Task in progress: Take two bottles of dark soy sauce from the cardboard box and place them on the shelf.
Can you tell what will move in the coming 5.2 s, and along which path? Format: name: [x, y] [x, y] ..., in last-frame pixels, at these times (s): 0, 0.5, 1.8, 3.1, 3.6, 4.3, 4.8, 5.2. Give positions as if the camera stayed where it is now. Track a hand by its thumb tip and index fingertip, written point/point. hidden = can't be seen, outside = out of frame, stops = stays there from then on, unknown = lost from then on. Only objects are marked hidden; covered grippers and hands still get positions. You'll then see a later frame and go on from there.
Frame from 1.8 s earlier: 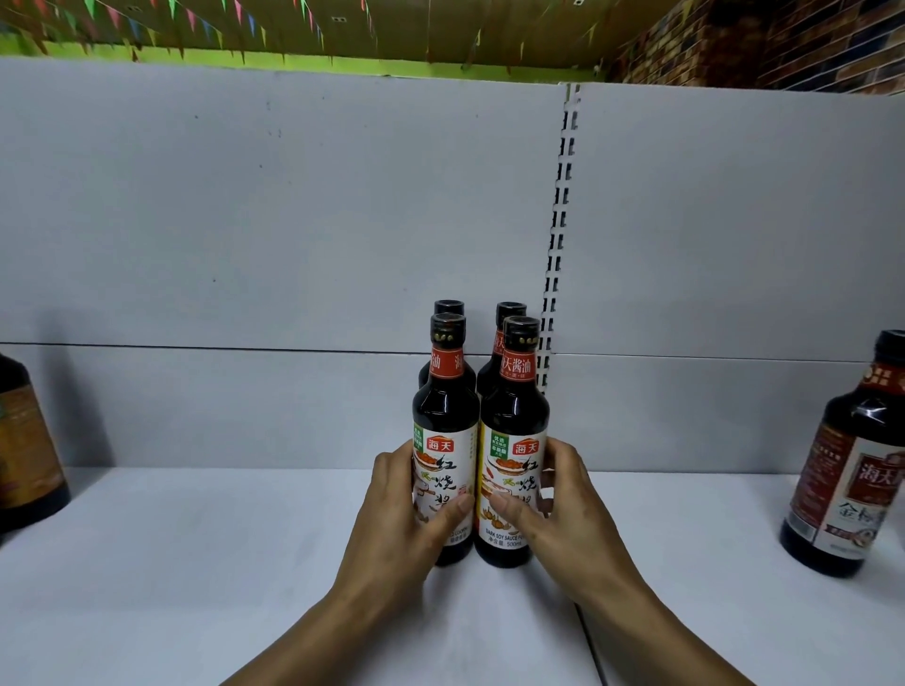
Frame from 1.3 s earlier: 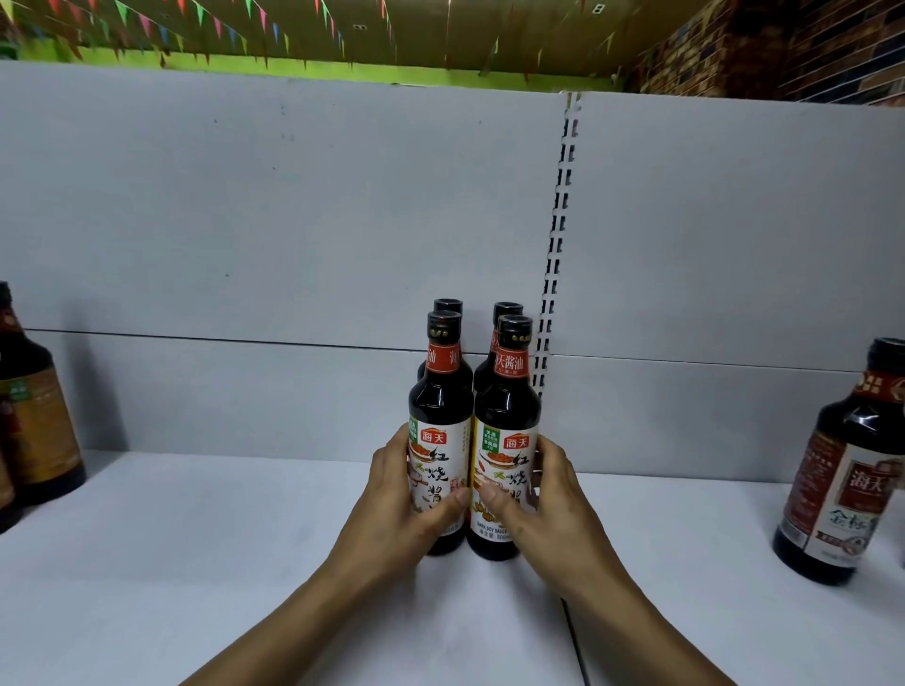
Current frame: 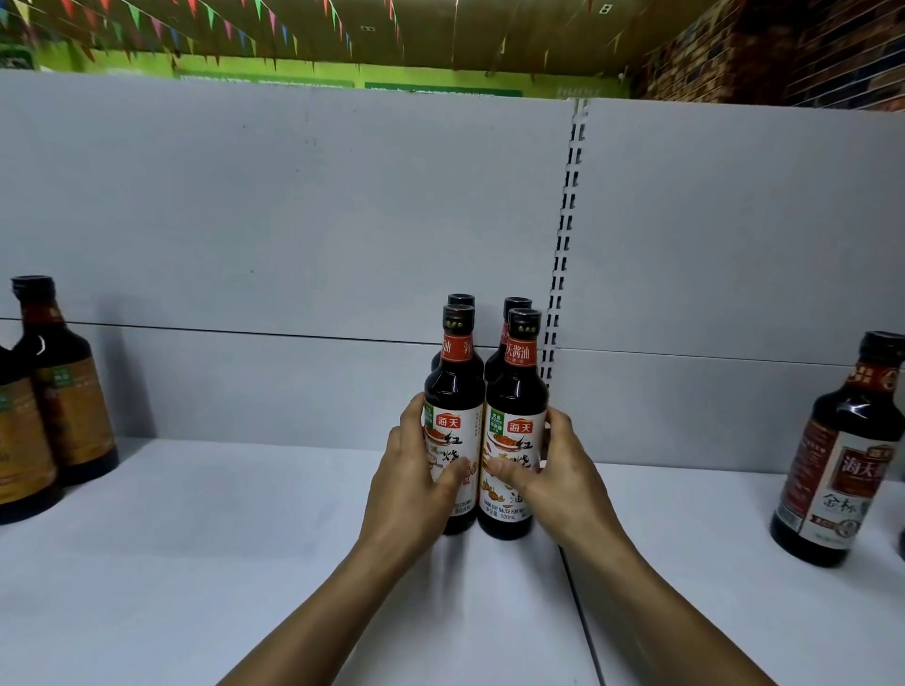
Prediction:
left hand: [464, 458]/[431, 385] [463, 446]/[413, 376] unknown
right hand: [488, 462]/[525, 412] [507, 443]/[549, 384] unknown

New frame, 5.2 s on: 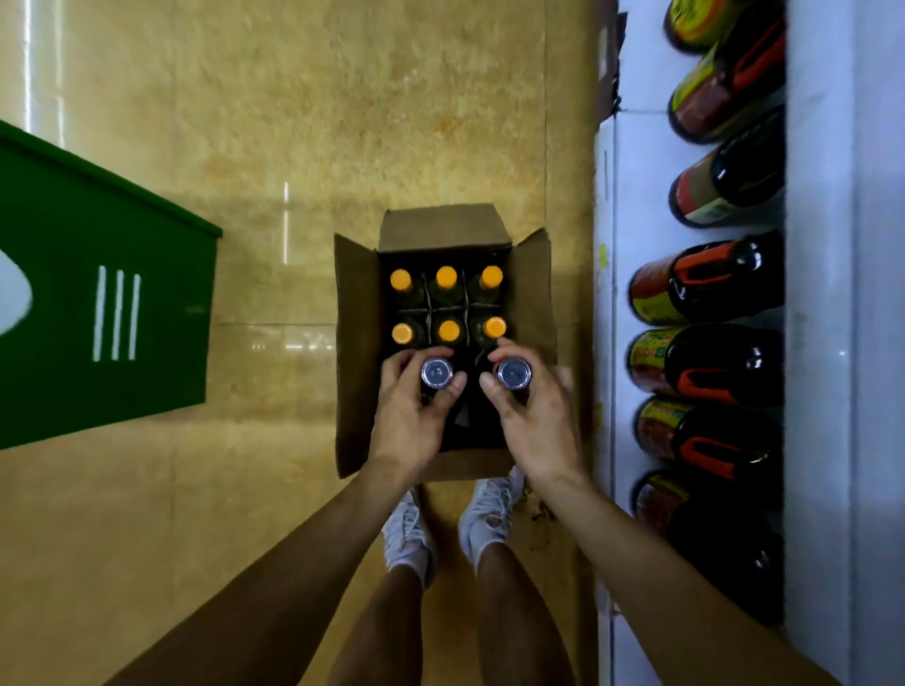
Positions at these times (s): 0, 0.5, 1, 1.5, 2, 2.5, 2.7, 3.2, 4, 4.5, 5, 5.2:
dark soy sauce bottle with white label: [437, 379] [353, 228] hidden hidden hidden hidden hidden hidden hidden hidden hidden hidden
left hand: [462, 378]/[453, 356] [539, 119]/[490, 69] unknown
right hand: [482, 380]/[490, 358] [674, 95]/[717, 67] unknown

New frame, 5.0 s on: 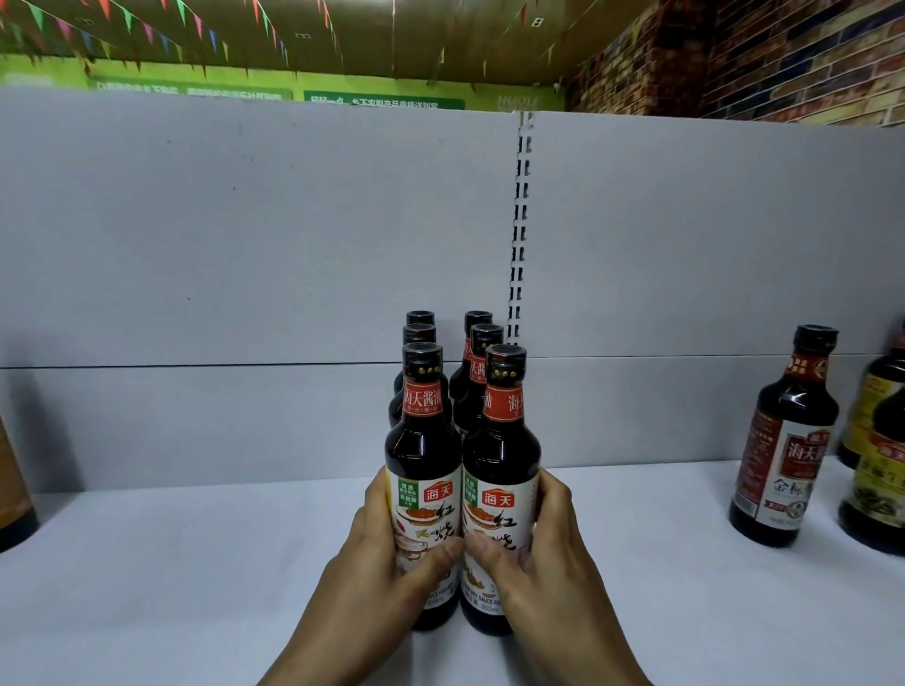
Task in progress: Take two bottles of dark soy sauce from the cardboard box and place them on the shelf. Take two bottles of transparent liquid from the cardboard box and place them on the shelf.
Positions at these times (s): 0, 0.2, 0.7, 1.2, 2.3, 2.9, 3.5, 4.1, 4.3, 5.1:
left hand: [461, 536]/[416, 456] [458, 530]/[418, 450] [459, 527]/[424, 448] [456, 532]/[423, 439] [439, 507]/[377, 405] [261, 552]/[212, 429] unknown
right hand: [465, 532]/[516, 459] [471, 523]/[516, 449] [476, 520]/[516, 437] [479, 518]/[520, 438] [491, 500]/[541, 413] [350, 535]/[350, 443] unknown

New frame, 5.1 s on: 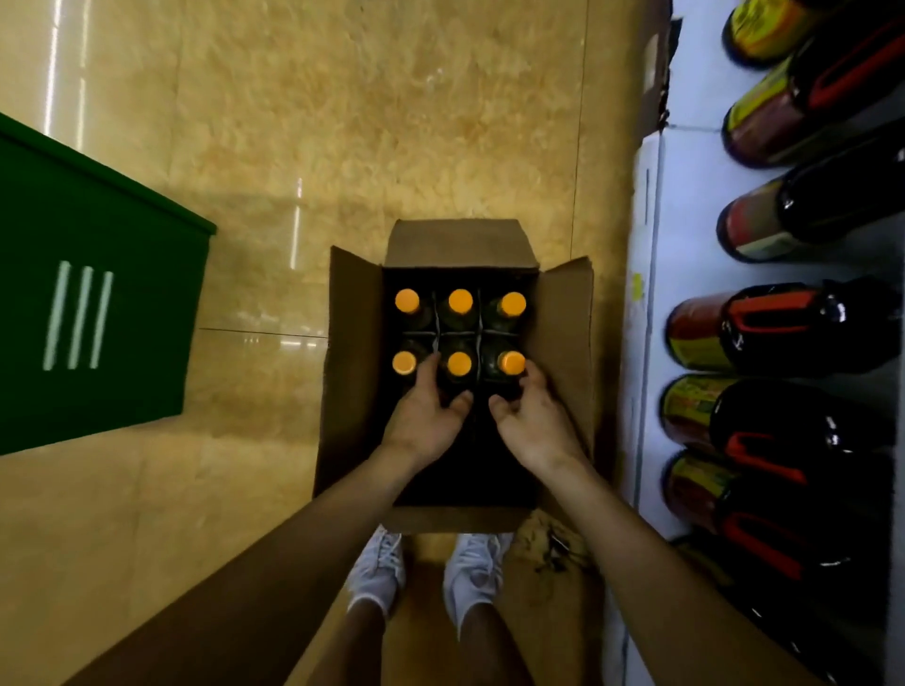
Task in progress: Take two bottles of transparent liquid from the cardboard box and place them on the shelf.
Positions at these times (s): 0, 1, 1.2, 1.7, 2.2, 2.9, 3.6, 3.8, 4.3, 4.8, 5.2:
clear vinegar bottle with orange cap: [509, 364] [512, 380] [544, 371] hidden hidden hidden hidden hidden hidden hidden hidden
left hand: [466, 391]/[438, 347] [478, 375]/[470, 353] [494, 367]/[482, 346] unknown
right hand: [492, 393]/[526, 356] [488, 377]/[498, 353] [513, 369]/[522, 341] unknown

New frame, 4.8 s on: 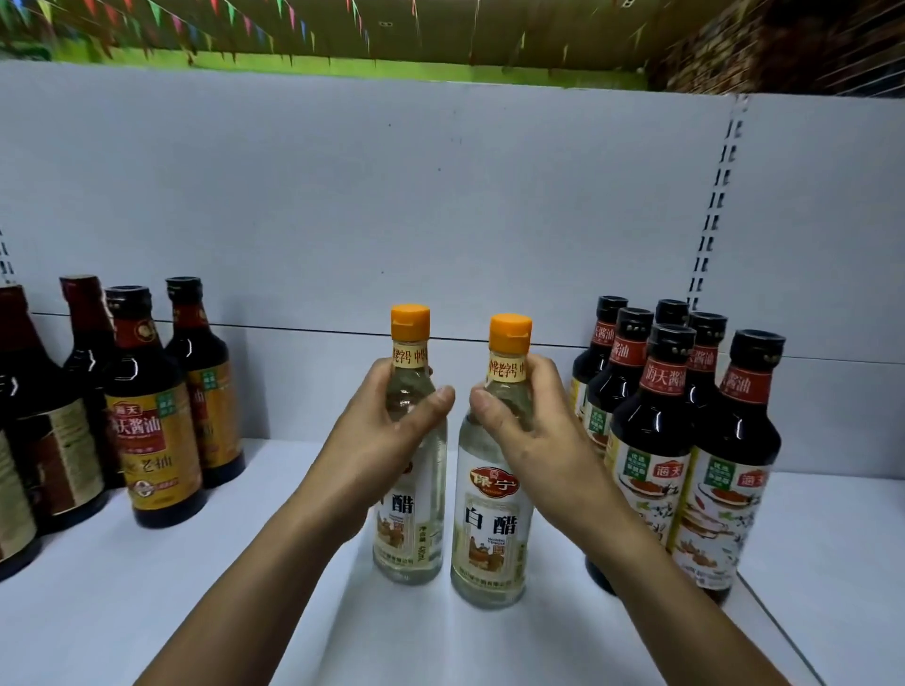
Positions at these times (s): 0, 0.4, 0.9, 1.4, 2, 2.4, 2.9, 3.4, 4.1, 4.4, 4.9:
clear vinegar bottle with orange cap: [412, 450] [416, 446] [431, 423] [433, 394] [434, 390] [436, 389] [417, 397] [431, 398] [435, 397] stops
clear vinegar bottle with orange cap: [498, 467] [504, 457] [499, 426] [493, 399] [495, 396] [492, 396] [485, 397] [484, 396] [491, 398] stops
left hand: [451, 382]/[436, 363] [454, 448]/[408, 361] [469, 434]/[420, 351] [472, 417]/[416, 343] [462, 435]/[411, 347] [473, 413]/[429, 366] [415, 423]/[434, 408] [449, 434]/[447, 404] [456, 446]/[431, 393] [465, 448]/[427, 405] [463, 460]/[428, 421]
right hand: [474, 390]/[490, 362] [468, 475]/[516, 387] [473, 441]/[511, 390] [466, 443]/[500, 404] [458, 473]/[500, 430] [461, 474]/[500, 431] [463, 472]/[499, 434] [463, 471]/[499, 437] [459, 479]/[495, 433] [461, 460]/[503, 418] [456, 464]/[499, 418]

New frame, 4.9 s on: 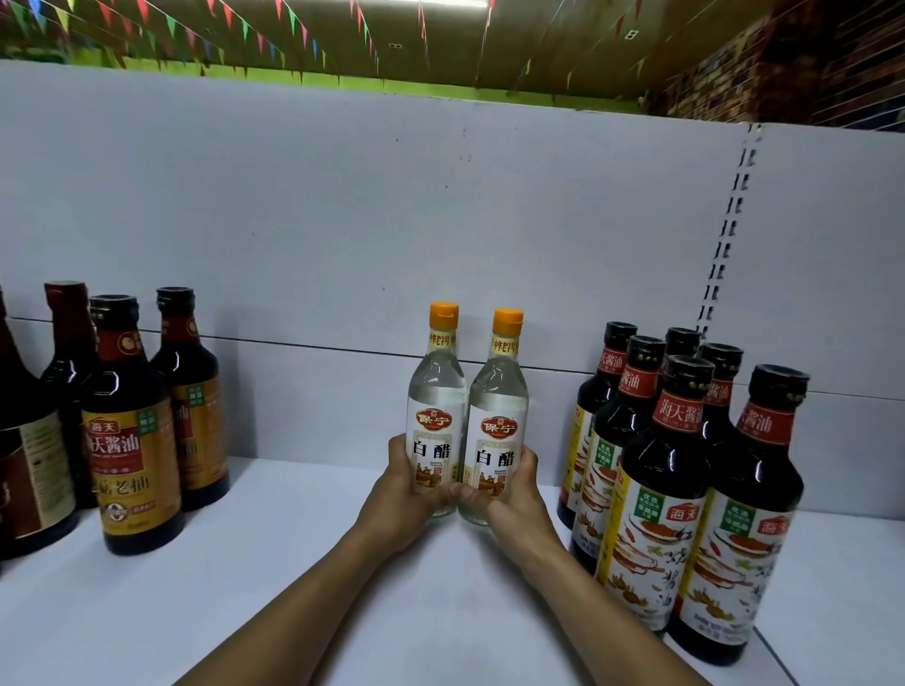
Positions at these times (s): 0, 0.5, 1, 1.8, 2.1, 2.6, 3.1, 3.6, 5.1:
left hand: [460, 488]/[424, 446] [462, 492]/[424, 432] [475, 461]/[400, 388] outside unknown
right hand: [453, 493]/[499, 444] [450, 487]/[502, 442] [471, 466]/[535, 419] outside unknown

